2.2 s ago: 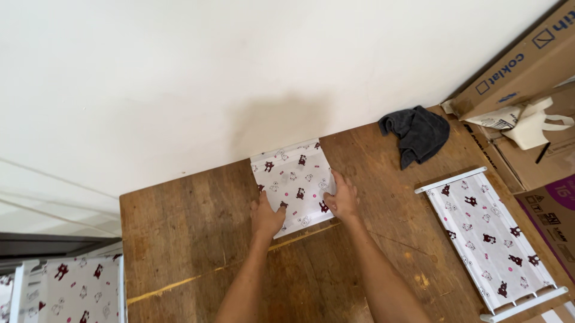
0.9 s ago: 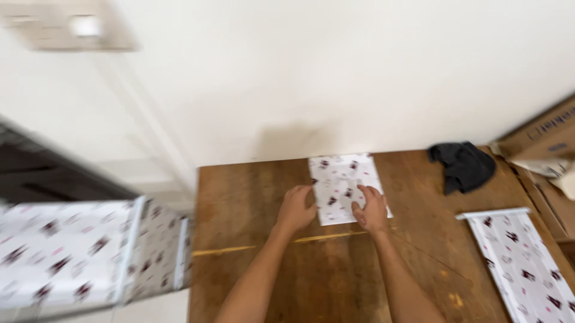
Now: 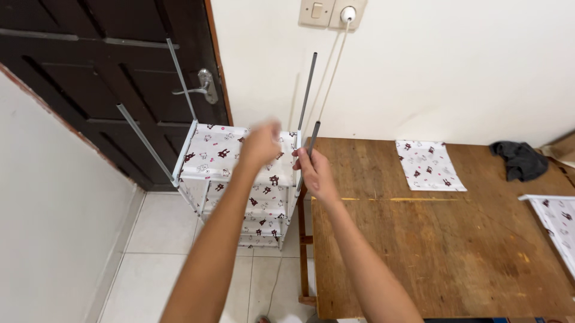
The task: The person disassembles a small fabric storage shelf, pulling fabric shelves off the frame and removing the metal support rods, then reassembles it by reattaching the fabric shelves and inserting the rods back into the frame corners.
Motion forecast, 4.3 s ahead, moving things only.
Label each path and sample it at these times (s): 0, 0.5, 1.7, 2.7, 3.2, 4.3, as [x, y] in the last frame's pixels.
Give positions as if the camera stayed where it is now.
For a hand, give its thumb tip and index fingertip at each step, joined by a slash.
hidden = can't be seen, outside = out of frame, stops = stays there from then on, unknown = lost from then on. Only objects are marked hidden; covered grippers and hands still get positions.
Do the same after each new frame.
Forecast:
grey metal rod: [312, 146] [291, 161] [267, 129] [275, 119] [287, 124] [423, 152]
grey metal rod: [307, 92] [307, 92] [307, 92] [311, 78] [298, 105] [438, 147]
left hand: [273, 142]/[277, 134] [290, 200]/[287, 185] [287, 159]/[295, 172] [287, 152]/[294, 157] [293, 162]/[295, 182] [417, 180]/[416, 182]
right hand: [300, 150]/[294, 157] [288, 149]/[288, 176] [303, 115]/[301, 118] [288, 116]/[283, 128] [288, 128]/[284, 150] [417, 192]/[410, 192]

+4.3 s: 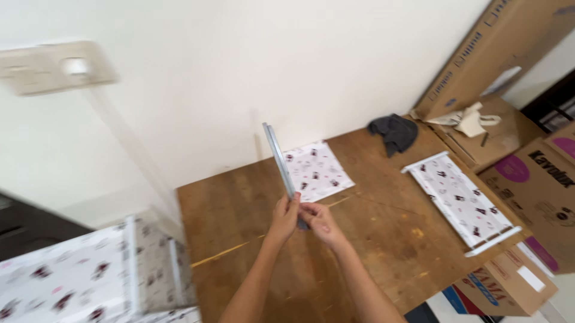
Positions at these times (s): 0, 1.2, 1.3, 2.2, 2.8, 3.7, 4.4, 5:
grey metal rod: [282, 175] [329, 172] [330, 173] [335, 152] stops
grey metal rod: [286, 174] [333, 168] [334, 169] [337, 150] stops
left hand: [296, 198]/[299, 197] [298, 212]/[286, 207] [299, 212]/[287, 207] [166, 212]/[163, 214] outside outside outside outside
right hand: [299, 212]/[294, 213] [345, 192]/[346, 186] [347, 194]/[346, 186] [215, 195]/[212, 190] outside outside outside outside

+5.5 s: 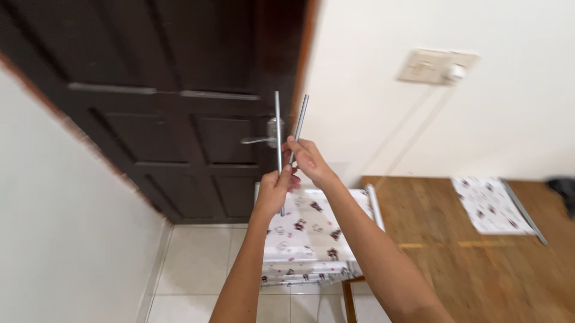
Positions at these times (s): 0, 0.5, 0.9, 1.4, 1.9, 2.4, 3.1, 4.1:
grey metal rod: [279, 153] [432, 178] [502, 206] [526, 239] [511, 232] [519, 228] [520, 220] [520, 220]
grey metal rod: [298, 131] [448, 180] [514, 209] [533, 240] [515, 231] [523, 228] [522, 219] [522, 219]
left hand: [287, 166]/[297, 177] [448, 194]/[450, 211] [521, 219]/[522, 229] [535, 274]/[516, 268] [480, 263]/[467, 264] [480, 264]/[470, 266] [475, 240]/[466, 244] [376, 277]/[370, 277]
right hand: [290, 134]/[283, 151] [468, 173]/[448, 181] [538, 243]/[523, 241] [548, 273]/[545, 277] [531, 255]/[530, 255] [540, 257]/[537, 242] [529, 237]/[533, 226] [377, 274]/[384, 268]

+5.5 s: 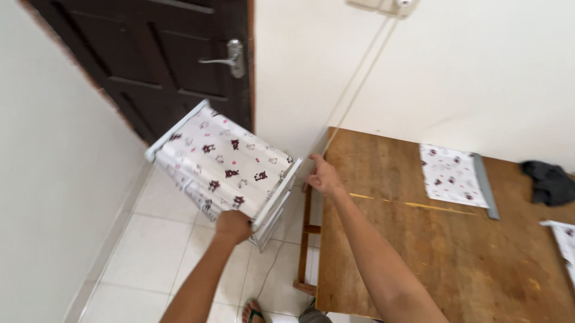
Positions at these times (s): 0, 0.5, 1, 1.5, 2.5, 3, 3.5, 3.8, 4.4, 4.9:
tiered fabric storage rack: [229, 188] [177, 211] [169, 206] [158, 204] [183, 189] [224, 166] [219, 166] [221, 166] stops
patterned fabric shelf with white end bars: [225, 165] [170, 159] [165, 165] [151, 173] [181, 157] [226, 132] [224, 131] [225, 132] [229, 131] [230, 131]
left hand: [252, 229]/[244, 229] [198, 236]/[200, 244] [222, 216]/[230, 202] [194, 232]/[194, 236] [124, 224]/[140, 222] [269, 183]/[283, 188] [268, 181]/[282, 179] [267, 182]/[280, 185] [265, 184]/[276, 187] [266, 185]/[276, 187]
right hand: [313, 178]/[313, 159] [220, 210]/[228, 204] [211, 223]/[221, 217] [208, 204]/[211, 199] [248, 160]/[256, 158] [269, 178]/[276, 185] [265, 181]/[272, 186] [264, 181]/[271, 190] [265, 183]/[272, 194] [266, 185]/[271, 197]

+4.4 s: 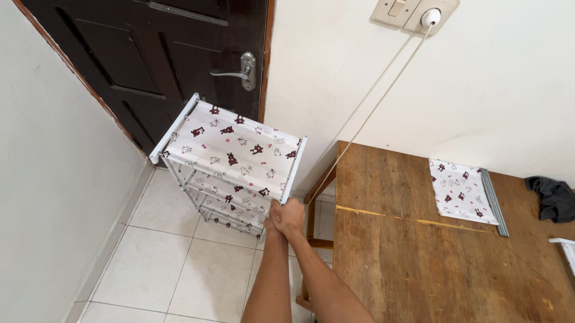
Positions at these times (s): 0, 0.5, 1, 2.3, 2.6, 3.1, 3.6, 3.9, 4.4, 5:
tiered fabric storage rack: [229, 187] [229, 189] [223, 189] [206, 206] [198, 214] [200, 216] [203, 213] [195, 216] [206, 197] [200, 206]
patterned fabric shelf with white end bars: [233, 149] [234, 149] [229, 148] [199, 180] [186, 183] [184, 186] [193, 182] [186, 184] [186, 187] [174, 173]
left hand: [269, 202]/[280, 204] [270, 203]/[280, 205] [272, 203]/[280, 205] [206, 225]/[215, 236] [174, 252]/[198, 244] [251, 212]/[260, 204] [247, 212]/[253, 201] [240, 211]/[247, 200] [240, 218]/[249, 210] [230, 240]/[242, 239]
right hand: [273, 203]/[280, 213] [275, 205]/[280, 216] [273, 204]/[279, 214] [273, 190]/[270, 181] [253, 216]/[256, 208] [248, 228]/[252, 221] [251, 230]/[255, 222] [235, 219]/[244, 216] [179, 230]/[194, 207] [175, 210]/[173, 207]

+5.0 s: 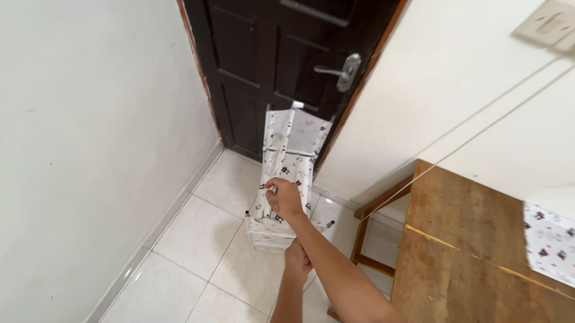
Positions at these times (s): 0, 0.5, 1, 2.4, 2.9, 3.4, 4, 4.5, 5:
patterned fabric shelf with white end bars: [281, 160] [437, 119] outside outside outside stops
square patterned fabric panel: [272, 229] [272, 229] [272, 229] [272, 229] [272, 229] [272, 229] [278, 255] [293, 238] [489, 211]
left hand: [301, 235]/[311, 237] [370, 240]/[377, 255] outside outside outside [374, 197]/[369, 192] [243, 242]/[247, 234] [251, 215]/[254, 212] [483, 158]/[486, 146]
right hand: [268, 193]/[267, 190] [458, 184]/[480, 158] outside outside outside [417, 228]/[413, 223] [310, 251]/[312, 248] [322, 227]/[315, 221] [475, 193]/[489, 160]

